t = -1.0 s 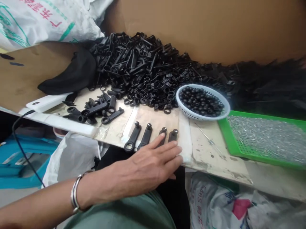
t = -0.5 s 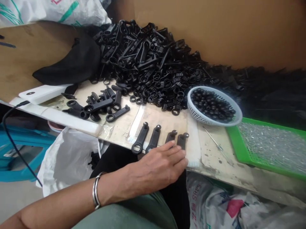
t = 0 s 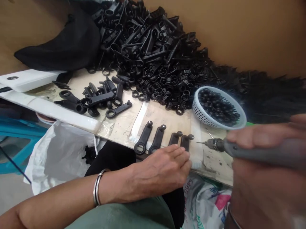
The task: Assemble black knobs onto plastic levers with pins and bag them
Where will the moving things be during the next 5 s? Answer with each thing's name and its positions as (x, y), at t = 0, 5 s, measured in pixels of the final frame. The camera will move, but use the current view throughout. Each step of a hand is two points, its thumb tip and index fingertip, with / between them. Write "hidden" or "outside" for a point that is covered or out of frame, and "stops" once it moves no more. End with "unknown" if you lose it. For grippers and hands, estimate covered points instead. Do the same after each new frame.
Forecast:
left hand: (187, 170)/(201, 174) (180, 168)/(179, 169)

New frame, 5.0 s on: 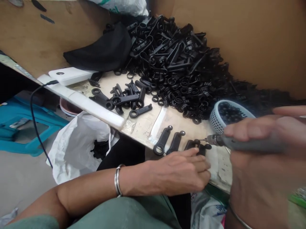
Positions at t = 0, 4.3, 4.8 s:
left hand: (200, 173)/(198, 174) (172, 160)/(171, 164) (173, 159)/(171, 164)

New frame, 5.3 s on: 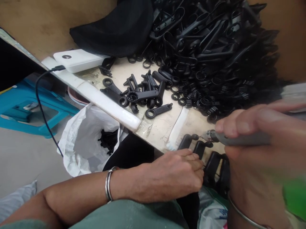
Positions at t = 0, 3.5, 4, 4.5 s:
bunch of black levers with knobs: (206, 159) (203, 149) (217, 148) hidden
left hand: (198, 177)/(192, 179) (224, 138)/(207, 133) (237, 137)/(220, 130) unknown
right hand: (244, 109)/(255, 133) (304, 202)/(271, 163) (275, 180)/(257, 151) (229, 171)/(224, 141)

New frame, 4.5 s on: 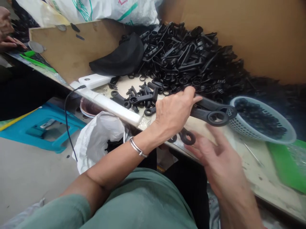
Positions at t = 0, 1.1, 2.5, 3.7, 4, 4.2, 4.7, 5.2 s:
bunch of black levers with knobs: hidden (155, 96) (91, 148) (101, 130) (110, 145) (111, 151) hidden hidden
black plastic lever: (150, 111) (150, 111) (150, 111) (150, 111) (150, 111) (150, 111) (154, 110) (195, 136)
black plastic lever: (142, 99) (142, 99) (142, 99) (142, 99) (142, 99) (142, 99) (140, 99) (161, 101)
right hand: (201, 134)/(204, 123) (162, 144)/(165, 128) (150, 148)/(150, 143) (109, 146)/(119, 141) (127, 153)/(129, 152) (132, 158)/(131, 158) (158, 105)/(161, 102) (204, 127)/(200, 128)

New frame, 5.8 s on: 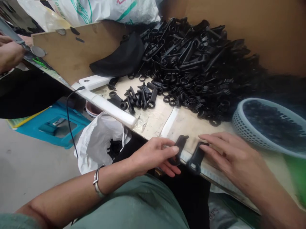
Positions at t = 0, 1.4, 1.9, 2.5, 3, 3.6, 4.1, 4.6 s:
black plastic lever: hidden (157, 89) (187, 128) (218, 170) stops
black plastic lever: (153, 98) (153, 98) (153, 98) (154, 92) (175, 142) (175, 136) (170, 140) (172, 141)
left hand: (183, 147)/(181, 153) (157, 117)/(165, 107) (163, 115)/(169, 117) (147, 103)/(154, 101) (168, 164)/(176, 157) (163, 140)/(163, 136) (162, 153)/(166, 144) (178, 174)/(184, 160)

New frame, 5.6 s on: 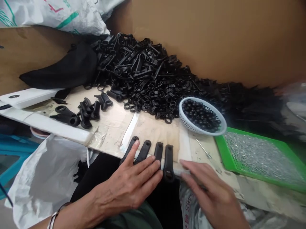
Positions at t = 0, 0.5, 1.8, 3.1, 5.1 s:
small black knob: hidden hidden hidden (188, 149) (171, 147)
left hand: (154, 180)/(163, 172) (167, 176)/(175, 170) (142, 182)/(141, 160) (171, 177)/(172, 173) (170, 179)/(171, 174)
right hand: (185, 175)/(179, 165) (209, 122)/(208, 117) (168, 131)/(168, 128) (187, 152)/(185, 146) (179, 152)/(177, 158)

